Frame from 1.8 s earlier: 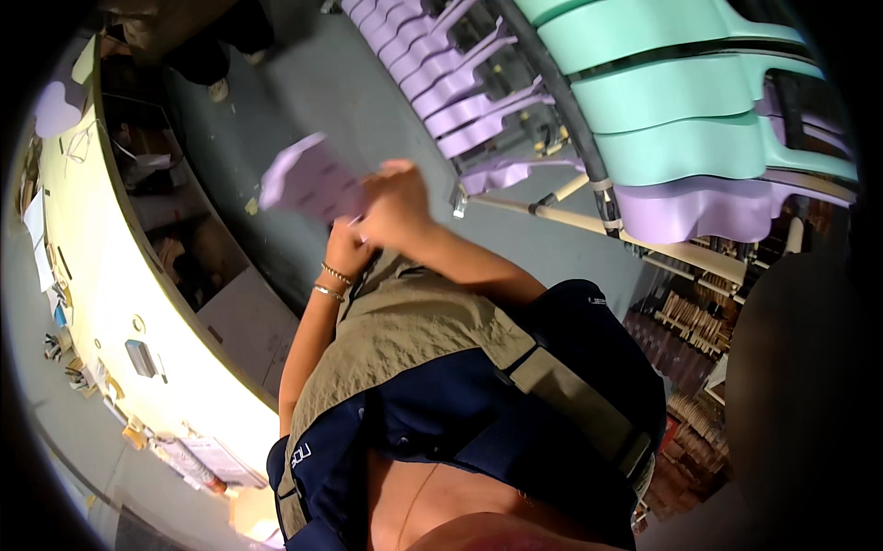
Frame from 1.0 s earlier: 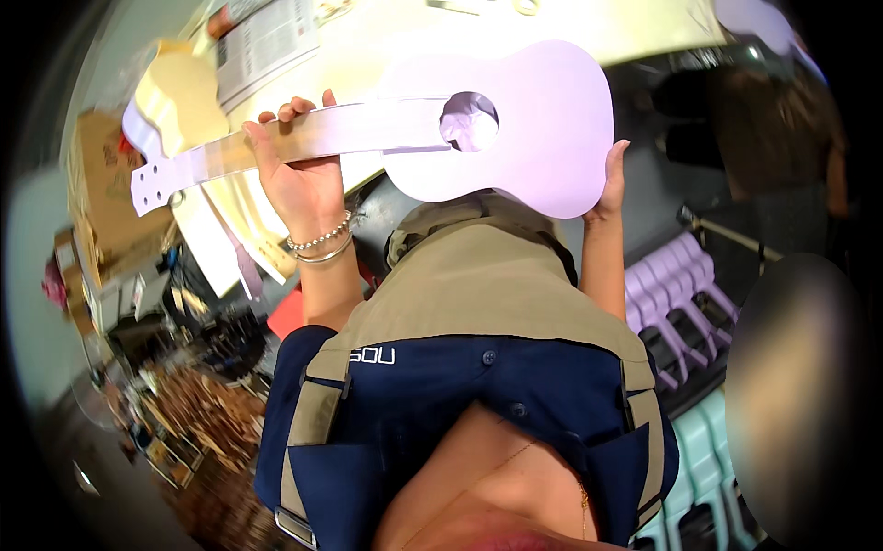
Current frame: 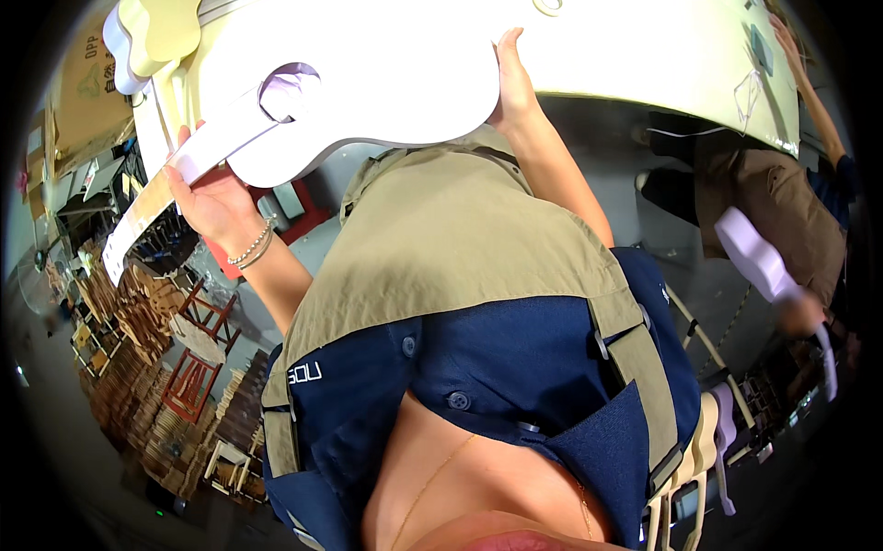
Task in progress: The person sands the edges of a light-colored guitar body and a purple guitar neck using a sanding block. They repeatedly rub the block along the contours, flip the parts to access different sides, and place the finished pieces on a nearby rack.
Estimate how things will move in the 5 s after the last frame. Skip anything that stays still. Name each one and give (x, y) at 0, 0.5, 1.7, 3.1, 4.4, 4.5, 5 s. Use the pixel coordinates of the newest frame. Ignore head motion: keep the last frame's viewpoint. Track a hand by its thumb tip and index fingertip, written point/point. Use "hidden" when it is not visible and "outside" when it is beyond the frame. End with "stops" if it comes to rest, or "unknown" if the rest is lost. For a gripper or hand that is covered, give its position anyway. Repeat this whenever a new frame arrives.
purple ukulele: (317, 103) (321, 118) (303, 107) (287, 194) (260, 104) (274, 84) (275, 57)
left hand: (165, 170)/(176, 144) (158, 191)/(160, 157) (131, 282)/(146, 130) (266, 198)/(275, 181) (159, 152)/(154, 114) (174, 126)/(165, 85) (218, 65)/(213, 31)
right hand: (523, 26)/(455, 28) (521, 38)/(471, 34) (432, 102)/(429, 87) (335, 207)/(258, 120) (391, 82)/outside (386, 83)/outside (334, 110)/(315, 19)

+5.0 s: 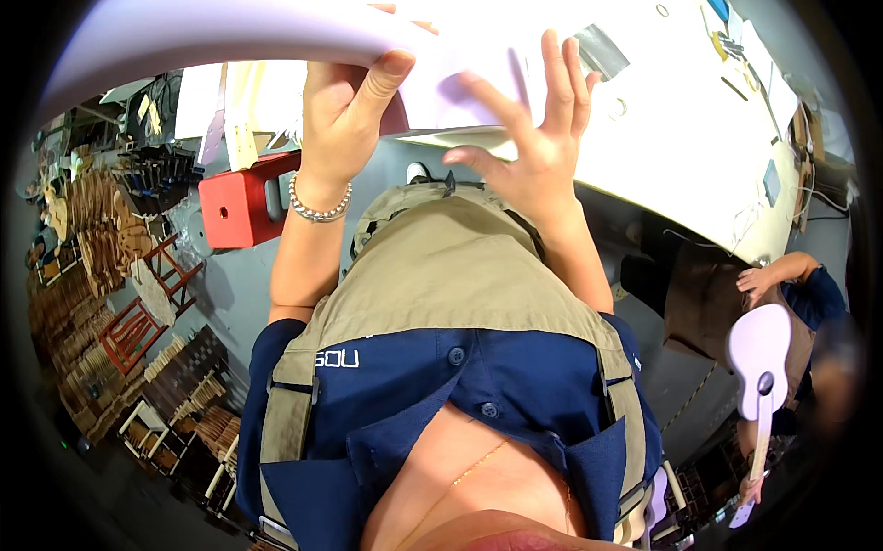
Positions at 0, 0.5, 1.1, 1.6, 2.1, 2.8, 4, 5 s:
purple ukulele: (435, 76) (454, 82) (467, 90) (378, 95) (366, 116) (386, 126) (481, 110) (471, 115)
left hand: (395, 53)/(386, 11) (413, 53)/(401, 17) (445, 75)/(428, 38) (258, 73)/(262, 50) (233, 150)/(250, 129) (245, 136)/(257, 112) (280, 105)/(296, 53) (213, 153)/(262, 30)
right hand: (447, 147)/(483, 64) (493, 114)/(511, 78) (492, 103)/(512, 92) (600, 114)/(574, 96) unknown

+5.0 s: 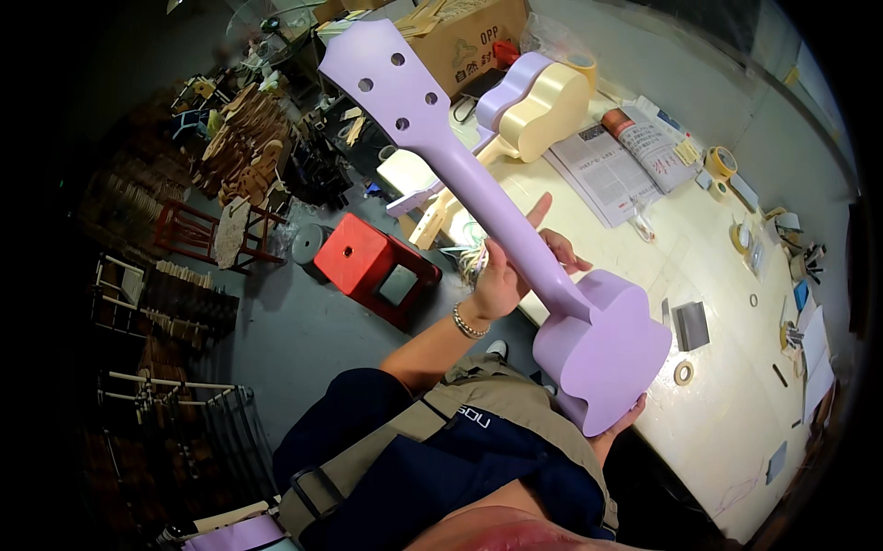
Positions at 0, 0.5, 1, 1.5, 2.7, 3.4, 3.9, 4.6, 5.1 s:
purple ukulele: (596, 331) (603, 336) (580, 309) (493, 267) (501, 264) (551, 269) (595, 297) (581, 291) (616, 269)
purple masking tape strip: hidden hidden hidden hidden hidden hidden hidden (622, 138) (560, 272)
left hand: (480, 237)/(544, 193) (496, 253)/(568, 205) (508, 210)/(544, 202) (507, 191)/(498, 160) (504, 173)/(490, 146) (578, 190)/(554, 144) (653, 158)/(658, 108) (608, 133)/(602, 126) (497, 304)/(491, 309)
right hand: (634, 387)/(617, 368) (644, 392)/(632, 372) (609, 375)/(588, 367) (632, 355)/(591, 335) unknown

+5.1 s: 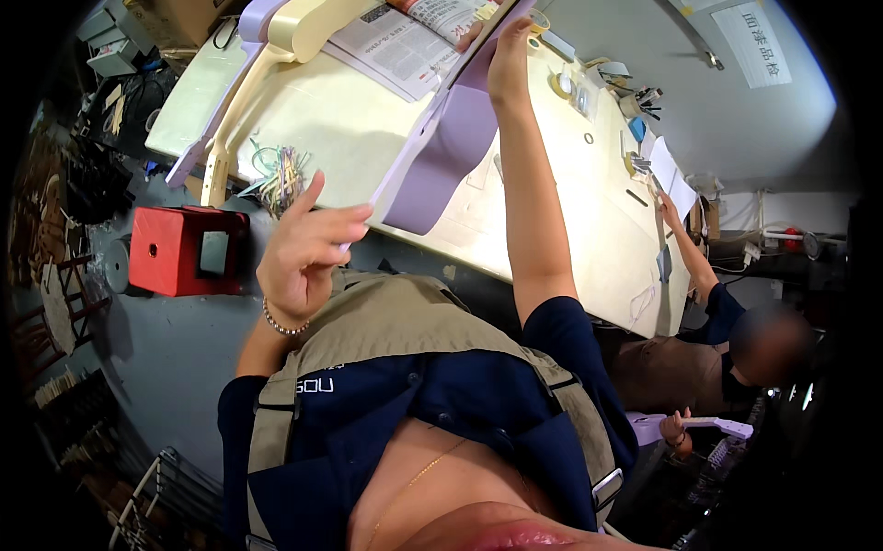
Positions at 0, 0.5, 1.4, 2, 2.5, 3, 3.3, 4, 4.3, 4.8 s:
purple ukulele: (448, 145) (463, 132) (491, 147) (454, 152) (443, 167) (438, 172) (432, 174) (512, 96) (511, 97) (451, 168)
purple masking tape strip: (397, 172) (349, 181) (307, 191) (288, 196) hidden hidden hidden hidden hidden hidden
left hand: (335, 241)/(330, 251) (249, 230)/(253, 229) unknown
right hand: (533, 22)/outside (510, 29)/(501, 17) (565, 88)/(543, 65) (530, 91)/(512, 62) (464, 116)/(475, 95) (453, 118)/(469, 90) (453, 114)/(474, 86) (463, 109)/(493, 85) (458, 123)/(484, 98) (464, 121)/(487, 101)

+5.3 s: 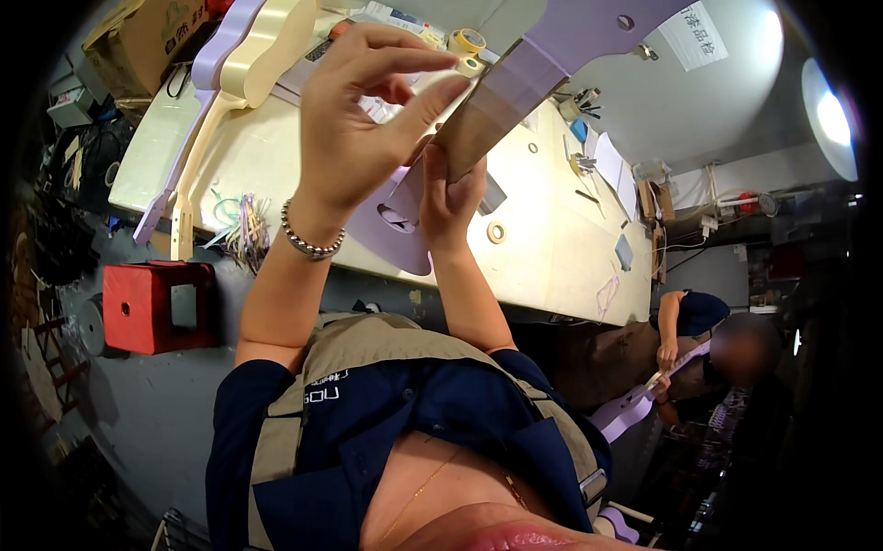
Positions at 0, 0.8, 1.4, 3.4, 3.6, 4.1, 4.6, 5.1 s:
purple ukulele: (406, 204) (422, 206) (447, 198) (391, 255) stops
left hand: (451, 84)/(445, 58) (248, 94)/(241, 95) (256, 229)/(254, 235) (382, 183)/(377, 187) (382, 183)/(377, 188) (378, 186)/(381, 190) (379, 184)/(382, 188) (394, 205)/(381, 187)
right hand: (431, 146)/(447, 123) (498, 161)/(500, 136) (500, 130)/(557, 102) (416, 212)/(413, 205) (415, 214)/(411, 205) (412, 204)/(417, 206) (413, 204)/(416, 201) (433, 182)/(425, 173)

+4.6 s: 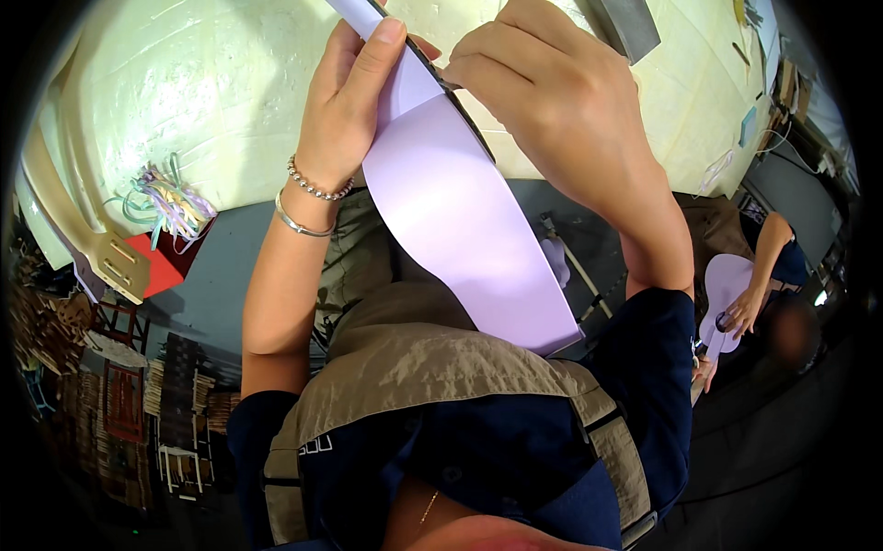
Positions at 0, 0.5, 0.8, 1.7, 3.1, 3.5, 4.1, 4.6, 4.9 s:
gray sanding block: (625, 28) (625, 28) (625, 28) (625, 28) (625, 28) (625, 28) (624, 13) (533, 97) (518, 92)
slim scraper knife: hidden (570, 66) (631, 13) outside (553, 63) (553, 82) hidden hidden hidden
left hand: (384, 21)/(398, 4) (434, 68)/(394, 1) (423, 54)/outside (342, 25)/outside (327, 25)/outside (342, 27)/outside (438, 53)/(401, 15) (362, 12)/outside (363, 12)/outside
right hand: (487, 88)/(497, 81) (544, 20)/outside outside outside (478, 68)/(471, 65) (482, 73)/(476, 73) (607, 33)/outside (505, 103)/(515, 30) (488, 105)/(507, 37)

